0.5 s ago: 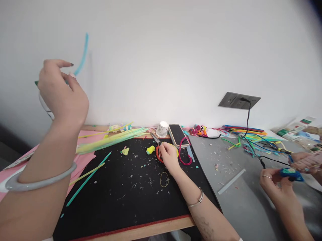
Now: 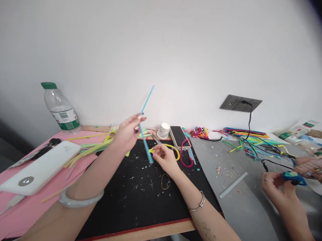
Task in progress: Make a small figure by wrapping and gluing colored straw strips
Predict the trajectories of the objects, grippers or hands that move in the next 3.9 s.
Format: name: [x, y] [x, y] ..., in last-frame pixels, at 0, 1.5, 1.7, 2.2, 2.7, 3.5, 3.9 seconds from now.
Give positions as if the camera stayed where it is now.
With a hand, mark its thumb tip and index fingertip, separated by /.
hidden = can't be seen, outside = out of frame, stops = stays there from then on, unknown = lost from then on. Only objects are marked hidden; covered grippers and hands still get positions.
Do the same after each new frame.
light blue pipe cleaner: [141, 122] [188, 170] [189, 171] [193, 160] [183, 133] [193, 147] [192, 144]
left hand: [142, 118]/[142, 115] [146, 144]/[147, 146] [146, 145]/[147, 144] [150, 148]/[150, 154] [155, 167]/[148, 171] [150, 154]/[151, 152] [148, 153]/[151, 155]
right hand: [153, 154]/[154, 152] [156, 149]/[156, 157] [156, 149]/[156, 157] [157, 149]/[155, 158] [155, 151]/[156, 162] [157, 147]/[156, 159] [156, 148]/[155, 160]

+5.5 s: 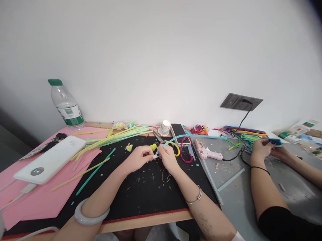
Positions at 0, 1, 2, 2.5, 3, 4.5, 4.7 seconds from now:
light blue pipe cleaner: [191, 136] [188, 137] [189, 151] [181, 133] [183, 141] [181, 143] [180, 143]
left hand: [156, 156]/[150, 160] [150, 149]/[153, 150] [150, 142]/[151, 145] [158, 158]/[154, 162] [152, 148]/[152, 144] [149, 147]/[152, 145] [150, 147]/[153, 148]
right hand: [157, 145]/[162, 156] [159, 142]/[156, 153] [156, 144]/[153, 152] [156, 146]/[162, 157] [159, 142]/[158, 155] stops

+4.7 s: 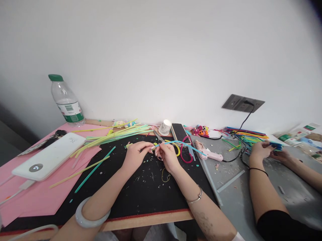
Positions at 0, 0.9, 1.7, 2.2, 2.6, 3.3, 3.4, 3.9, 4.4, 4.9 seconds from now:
light blue pipe cleaner: [181, 143] [181, 147] [176, 136] [173, 142] [175, 134] [173, 142] [174, 142] [172, 135] [165, 138] [166, 142]
left hand: [151, 147]/[154, 147] [151, 144]/[151, 147] [158, 155]/[158, 150] [150, 145]/[151, 144] [158, 157]/[155, 151] [153, 145]/[153, 144] [153, 145]/[154, 146] [157, 156]/[154, 160] [158, 162]/[152, 165] [151, 143]/[151, 145]
right hand: [160, 142]/[157, 152] [157, 143]/[153, 152] [162, 141]/[163, 152] [159, 142]/[156, 152] [159, 145]/[163, 155] [158, 142]/[155, 151] [159, 142]/[155, 151] [158, 146]/[163, 156] [159, 147]/[165, 154] [161, 142]/[157, 150]

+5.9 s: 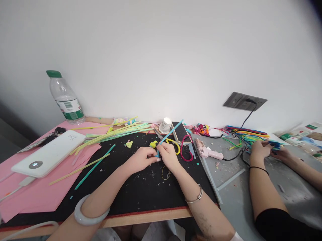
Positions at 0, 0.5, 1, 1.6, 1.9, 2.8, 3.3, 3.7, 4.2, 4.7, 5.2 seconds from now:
light blue pipe cleaner: [168, 135] [168, 139] [169, 137] [154, 140] [157, 140] [174, 133] [171, 136] [168, 138] [166, 139] [170, 137] [171, 137]
left hand: [159, 159]/[155, 163] [154, 144]/[153, 144] [156, 149]/[151, 155] [157, 159]/[152, 163] [156, 159]/[150, 162] [155, 147]/[155, 142] [155, 149]/[154, 145] [153, 150]/[153, 146] [153, 150]/[152, 145] [153, 149]/[154, 143] [158, 149]/[158, 141]
right hand: [158, 145]/[163, 154] [161, 140]/[159, 148] [160, 143]/[163, 153] [154, 150]/[161, 157] [154, 154]/[159, 157] [164, 140]/[164, 143] [161, 141]/[163, 142] [158, 143]/[161, 144] [157, 144]/[160, 144] [159, 143]/[162, 143] [161, 140]/[163, 142]

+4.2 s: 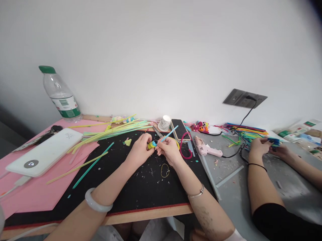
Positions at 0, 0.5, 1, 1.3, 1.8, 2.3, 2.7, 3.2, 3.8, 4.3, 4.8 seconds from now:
light blue pipe cleaner: [166, 137] [169, 135] [170, 135] [169, 136] [169, 135] [169, 135] [167, 133] [157, 124] [164, 130] [180, 137] [180, 138]
small yellow-green pipe cleaner coil: [150, 145] [150, 144] hidden hidden hidden [146, 141] stops
left hand: [152, 148]/[151, 143] [152, 147]/[153, 140] [157, 147]/[157, 138] [156, 144]/[156, 140] [154, 141]/[152, 141] [157, 150]/[156, 150] [158, 151]/[157, 151] [150, 138]/[148, 137] [159, 145]/[157, 142] [154, 141]/[153, 139] [153, 140]/[152, 138]
right hand: [156, 141]/[159, 142] [158, 140]/[161, 141] [160, 138]/[162, 139] [157, 140]/[160, 142] [160, 138]/[162, 142] [162, 137]/[164, 142] [163, 136]/[165, 141] [174, 132]/[171, 135] [161, 141]/[160, 141] [159, 141]/[157, 140] [160, 141]/[158, 139]

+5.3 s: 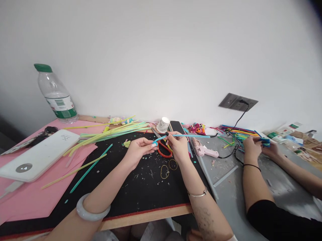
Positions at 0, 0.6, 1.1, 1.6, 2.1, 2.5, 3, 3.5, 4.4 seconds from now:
light blue pipe cleaner: [180, 136] [171, 132] [165, 132] [166, 133] [167, 134] [169, 135] stops
pink hot glue gun: [201, 150] [200, 148] [202, 144] [204, 143] [179, 140] [172, 140] stops
left hand: [156, 145]/[153, 144] [149, 139]/[145, 137] [147, 137]/[142, 136] [148, 138]/[144, 136] stops
right hand: [168, 134]/[168, 135] [206, 152]/[202, 143] [207, 152]/[206, 146] [199, 149]/[195, 145] [174, 148]/[170, 139] [168, 146]/[164, 138] [167, 146]/[164, 139] [167, 146]/[163, 139] [168, 147]/[165, 144]

